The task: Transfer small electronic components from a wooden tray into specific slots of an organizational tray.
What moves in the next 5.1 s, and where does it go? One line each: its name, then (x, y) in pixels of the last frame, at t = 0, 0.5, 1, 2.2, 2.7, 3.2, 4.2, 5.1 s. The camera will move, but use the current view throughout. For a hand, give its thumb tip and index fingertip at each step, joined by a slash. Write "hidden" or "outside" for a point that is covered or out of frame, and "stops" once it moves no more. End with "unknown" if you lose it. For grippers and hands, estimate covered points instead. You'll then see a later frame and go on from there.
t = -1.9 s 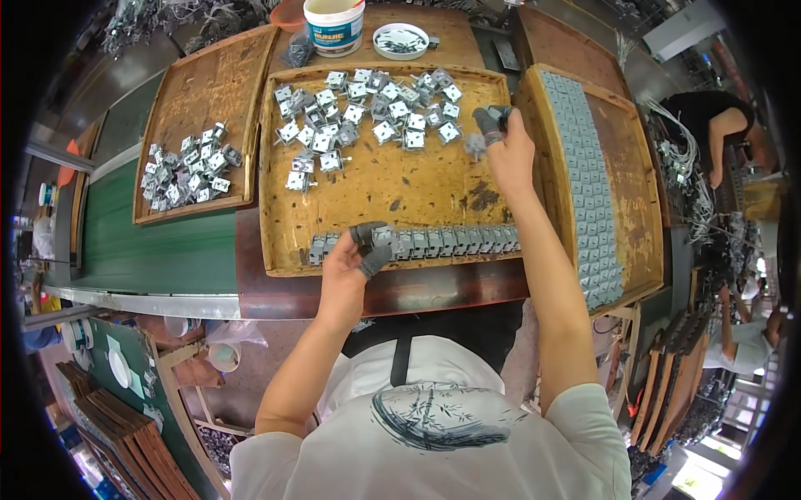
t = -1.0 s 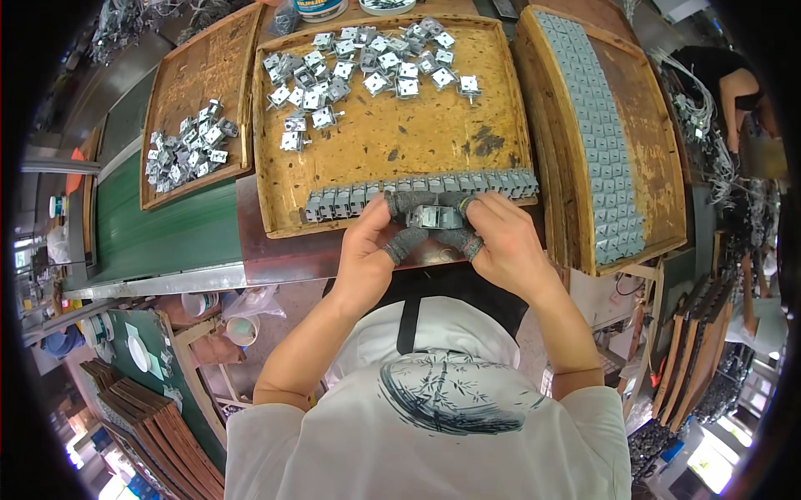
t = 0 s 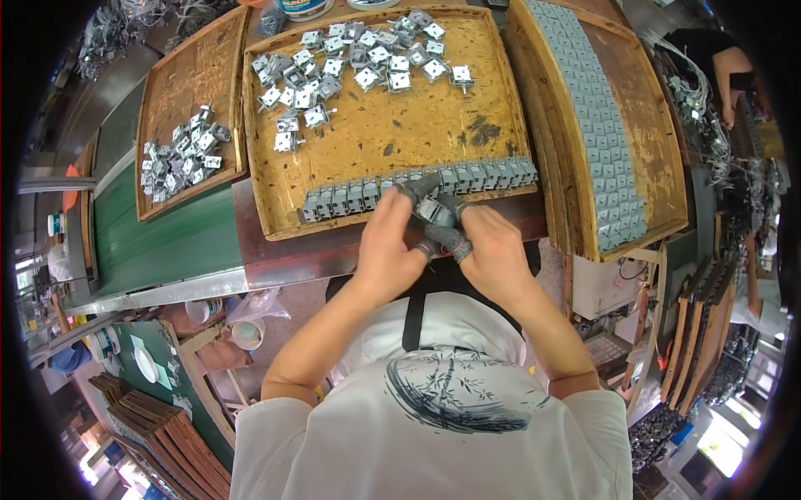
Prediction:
square metal component: (428, 209) (430, 217) (439, 216) (433, 257) (290, 198) (261, 210) (298, 199) (299, 214)
gray square cover: (443, 216) (456, 227) (455, 218) (445, 262) (293, 201) (296, 201) (301, 202) (299, 217)
gray square cover: hidden hidden hidden hidden hidden (633, 204) (588, 199) (557, 214)
left hand: (425, 238)/(421, 195) (421, 232)/(428, 203) (432, 244)/(436, 202) (456, 281)/(446, 233) (270, 213)/(282, 186) (255, 210)/(266, 179) (288, 196)/(281, 176) (301, 224)/(304, 193)
right hand: (454, 233)/(460, 219) (456, 241)/(475, 232) (469, 235)/(465, 218) (431, 282)/(428, 240) (630, 216)/(628, 207) (639, 208)/(643, 202) (588, 202)/(591, 181) (555, 214)/(558, 192)

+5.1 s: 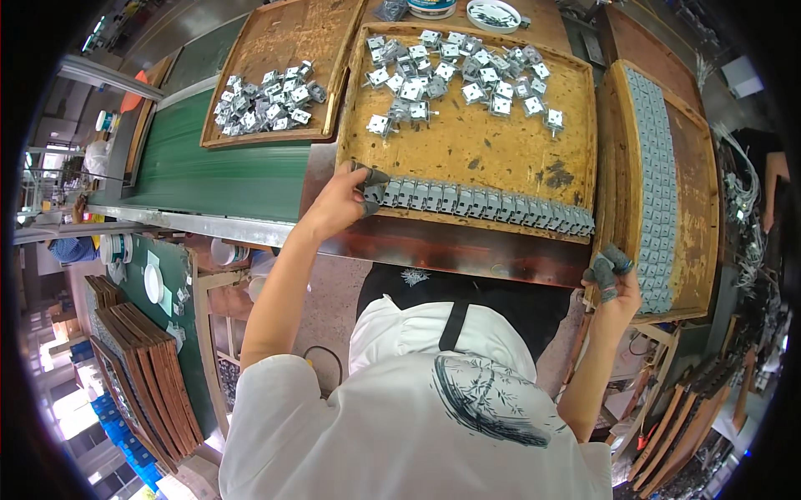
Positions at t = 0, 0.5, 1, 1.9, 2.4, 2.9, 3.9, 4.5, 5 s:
square metal component: (379, 125) (379, 125) (386, 129) (504, 215) (514, 241) (517, 220) (369, 181) (373, 191) (373, 191)
gray square cover: (602, 267) (588, 266) (569, 260) (549, 243) (529, 247) (525, 229) (371, 184) (377, 193) (377, 193)
gray square cover: hidden hidden hidden hidden hidden hidden hidden (660, 297) (684, 293)
left hand: (368, 204)/(380, 176) (367, 197)/(378, 173) (381, 140)/(376, 119) (490, 214)/(491, 197) (510, 240)/(498, 236) (498, 255)/(512, 204) (338, 183)/(358, 164) (347, 144)/(363, 114) (366, 122)/(369, 99)
right hand: (601, 266)/(608, 248) (587, 262)/(592, 245) (568, 259)/(573, 242) (537, 255)/(552, 230) (533, 265)/(539, 248) (523, 252)/(532, 235) (614, 286)/(615, 274) (658, 303)/(665, 292) (678, 298)/(692, 286)

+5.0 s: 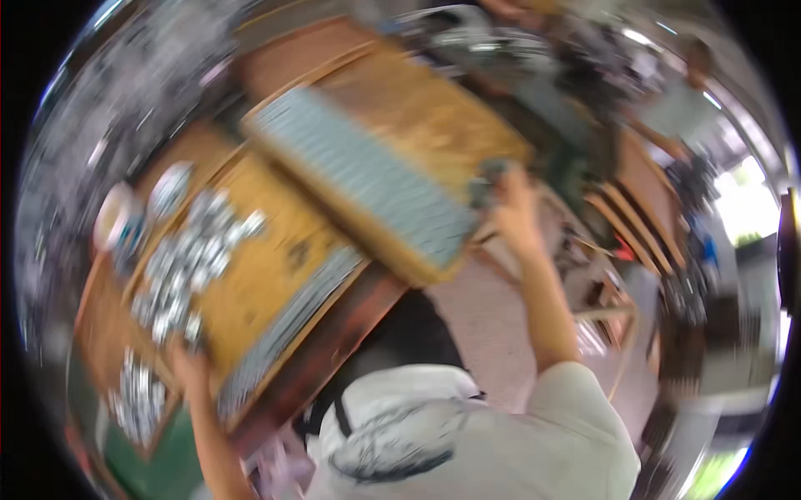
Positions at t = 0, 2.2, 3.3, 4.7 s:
square metal component: (193, 335) (219, 405) stops
gray square cover: (482, 189) (226, 402) hidden (221, 408)
gray square cover: hidden hidden (353, 92) (303, 292)
left hand: (191, 347)/(178, 330) (226, 404)/(204, 384) (199, 338)/(188, 318) (223, 329)/(239, 301)
right hand: (482, 199)/(482, 175) (306, 374)/(296, 355) (356, 99)/(353, 98) (306, 297)/(295, 272)

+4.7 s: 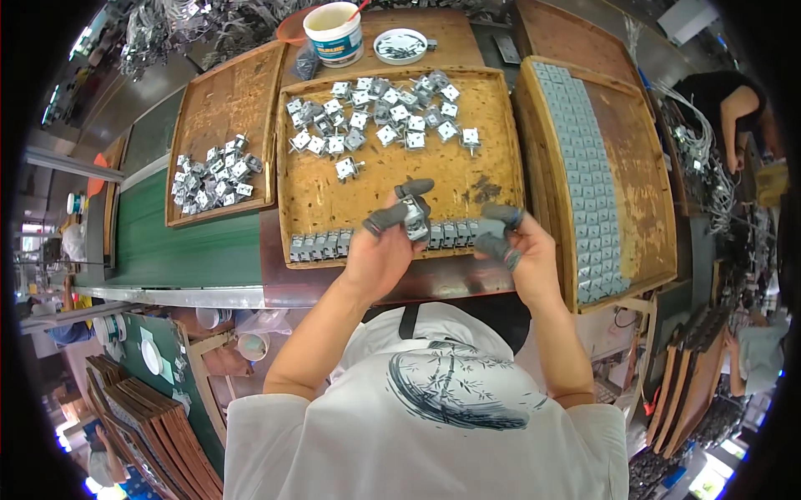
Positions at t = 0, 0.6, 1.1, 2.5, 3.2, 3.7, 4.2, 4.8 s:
square metal component: (414, 219) (453, 240) (470, 239) (508, 202) (519, 202) stops
square metal component: (471, 137) (471, 137) (471, 137) (471, 137) (452, 131) (482, 191) (503, 227) (527, 254)
gray square cover: (491, 230) (475, 243) (475, 246) (509, 204) (519, 203) stops
gray square cover: hidden hidden hidden hidden (594, 84) (540, 193) (519, 230) (532, 260)
left hand: (397, 201)/(426, 188) (452, 258)/(458, 230) (467, 256)/(460, 225) (500, 216)/(498, 194) (468, 157)/(480, 145) (476, 210)/(483, 183) (471, 246)/(500, 211) (509, 284)/(534, 237)
right hand: (488, 235)/(489, 206) (482, 263)/(489, 245) (482, 245)/(490, 231) (609, 135)/(606, 131) (594, 73)/(595, 70) (525, 205)/(529, 179) (522, 248)/(526, 232) (508, 279)/(517, 266)

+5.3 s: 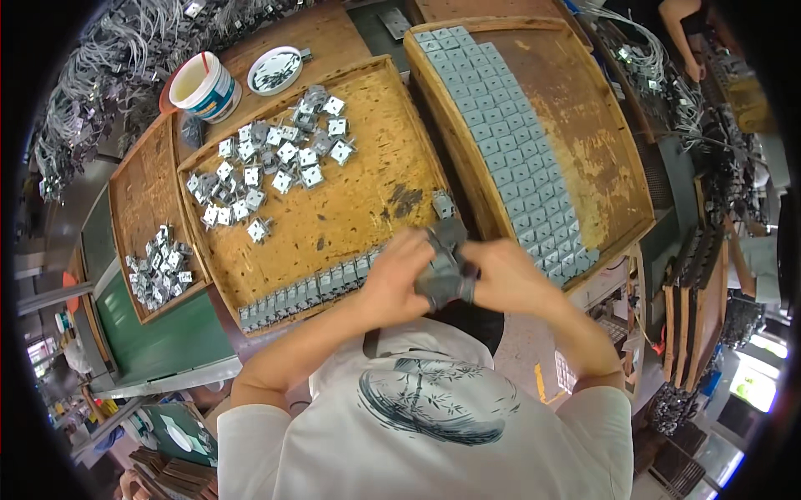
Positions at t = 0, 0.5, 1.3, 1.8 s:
square metal component: (448, 265) (427, 208) stops
square metal component: (340, 151) (340, 151) (340, 151) (324, 142)
gray square cover: (458, 267) (428, 209) (424, 215) (424, 215)
gray square cover: hidden (490, 54) (497, 133) (488, 232)
left hand: (446, 283)/(447, 235) (417, 223)/(422, 198) (317, 161)/(321, 137) (327, 149)/(317, 133)
right hand: (449, 286)/(471, 266) (491, 49)/(500, 42) (493, 122)/(490, 105) (479, 224)/(478, 207)

